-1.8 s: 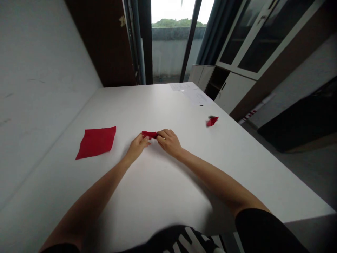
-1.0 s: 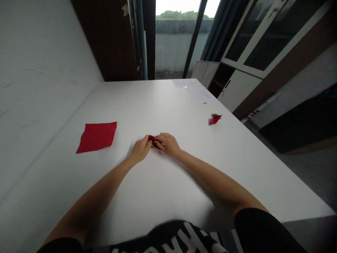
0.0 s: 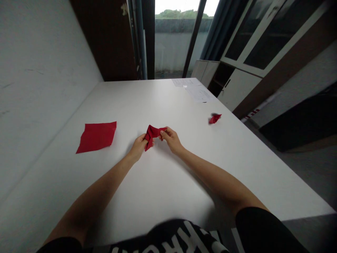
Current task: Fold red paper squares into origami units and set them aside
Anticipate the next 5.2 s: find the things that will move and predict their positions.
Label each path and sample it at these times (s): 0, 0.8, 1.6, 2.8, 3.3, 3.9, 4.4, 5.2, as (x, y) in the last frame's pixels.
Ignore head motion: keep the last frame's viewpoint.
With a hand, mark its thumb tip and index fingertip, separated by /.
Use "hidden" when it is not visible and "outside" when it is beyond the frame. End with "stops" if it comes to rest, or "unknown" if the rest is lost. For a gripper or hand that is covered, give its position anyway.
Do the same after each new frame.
red origami paper: (152, 134) (155, 130) (153, 134) (156, 142) (157, 134) (153, 133) (156, 133) (156, 129)
left hand: (152, 138)/(153, 137) (148, 134)/(150, 130) (149, 137)/(152, 137) (155, 139)/(154, 136) (148, 136)/(148, 139) (140, 131)/(142, 133) (143, 131)/(143, 131) (140, 131)/(139, 135)
right hand: (161, 131)/(161, 135) (165, 128)/(166, 131) (157, 138)/(156, 130) (160, 136)/(160, 137) (167, 127)/(169, 130) (171, 125)/(173, 128) (172, 123)/(171, 127) (167, 128)/(168, 131)

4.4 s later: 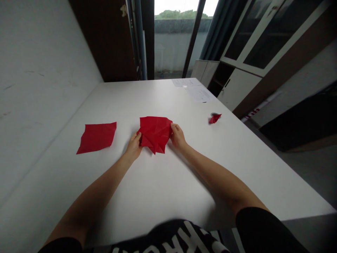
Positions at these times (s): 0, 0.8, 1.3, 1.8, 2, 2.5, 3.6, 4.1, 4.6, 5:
red origami paper: (155, 134) (156, 130) (157, 127) (154, 133) (151, 139) (148, 141) (145, 144) (95, 136) stops
left hand: (142, 132)/(143, 131) (140, 132)/(139, 135) (136, 130)/(135, 133) (132, 128)/(134, 130) (138, 129)/(139, 131) (141, 129)/(142, 131) (133, 131)/(133, 133) (83, 124)/(81, 129) (112, 136)/(109, 131) (106, 137)/(103, 129)
right hand: (171, 124)/(171, 127) (166, 128)/(168, 131) (171, 125)/(168, 126) (171, 123)/(168, 127) (167, 127)/(165, 132) (166, 128)/(166, 134) (163, 128)/(164, 134) (164, 127)/(163, 133) (166, 125)/(165, 131) (210, 116)/(215, 113)

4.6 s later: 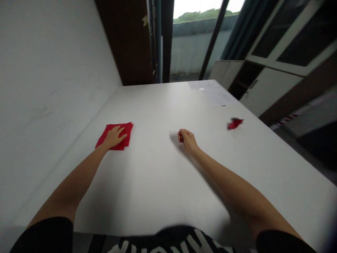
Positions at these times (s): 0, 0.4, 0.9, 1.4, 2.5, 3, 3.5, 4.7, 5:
red origami paper: (235, 124) (233, 121) (228, 120) (164, 134) (163, 138) (164, 140) (165, 140) (164, 138) (164, 137)
left hand: (126, 135)/(124, 130) (120, 136)/(118, 128) (143, 136)/(144, 129) (160, 132)/(159, 129) (161, 135)/(161, 135) (162, 135)/(163, 135) (168, 141)/(164, 130) (159, 135)/(158, 132) (155, 132)/(154, 132)
right hand: (178, 128)/(177, 134) (228, 121)/(234, 117) (226, 123)/(227, 125) (168, 142)/(169, 143) (166, 147)/(167, 147) (167, 148)/(166, 148) (168, 142)/(170, 145) (176, 134)/(176, 138) (178, 133)/(177, 137)

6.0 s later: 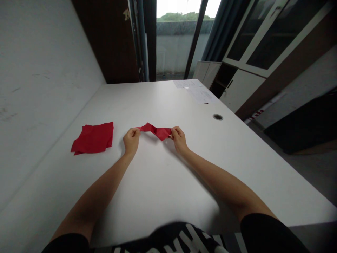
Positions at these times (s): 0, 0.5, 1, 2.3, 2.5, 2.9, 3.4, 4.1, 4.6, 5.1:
red origami paper: (156, 131) (158, 134) (158, 134) (160, 136) (162, 142) (160, 141) (159, 137) (154, 134) (158, 136) (159, 143)
left hand: (139, 131)/(140, 130) (150, 138)/(149, 139) (154, 142)/(151, 145) (156, 143)/(158, 145) (154, 142)/(157, 140) (151, 140)/(155, 132) (148, 140)/(153, 128) (152, 140)/(157, 138) (159, 144)/(162, 143) (158, 146)/(160, 148)
right hand: (172, 128)/(172, 133) (170, 128)/(170, 133) (156, 144)/(155, 135) (165, 132)/(163, 136) (159, 138)/(161, 140) (163, 140)/(165, 142) (166, 133)/(170, 137) (168, 131)/(160, 133) (159, 143)/(156, 136) (161, 140)/(161, 141)

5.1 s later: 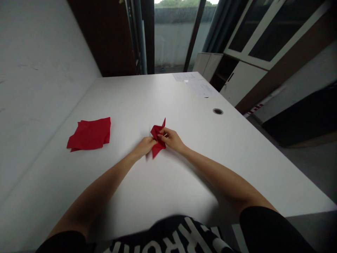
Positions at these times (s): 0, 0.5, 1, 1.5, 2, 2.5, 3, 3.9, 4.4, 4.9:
red origami paper: (157, 138) (157, 135) (157, 135) (158, 138) (160, 139) (156, 129) (155, 126) (89, 129) (84, 134) (84, 134)
left hand: (157, 142)/(159, 144) (154, 133)/(156, 136) (151, 131)/(155, 131) (151, 131)/(154, 131) (153, 133)/(150, 136) (141, 128)/(138, 130) (136, 126)/(134, 129) (89, 116)/(88, 118) (104, 133)/(104, 126) (105, 131)/(102, 124)
right hand: (159, 136)/(160, 136) (161, 133)/(164, 134) (163, 135)/(165, 134) (164, 134)/(166, 129) (163, 131)/(163, 131) (171, 123)/(172, 132) (176, 119)/(175, 125) (166, 126)/(167, 131) (164, 128)/(165, 133) (164, 129)/(165, 135)

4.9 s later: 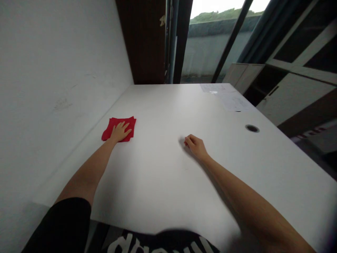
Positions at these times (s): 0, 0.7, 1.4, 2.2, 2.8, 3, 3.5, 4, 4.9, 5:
left hand: (131, 130)/(130, 124) (166, 153)/(166, 138) (166, 153)/(167, 138) (166, 154)/(167, 139) stops
right hand: (186, 138)/(186, 144) (178, 153)/(178, 138) (177, 156)/(175, 140) (176, 158)/(175, 141) stops

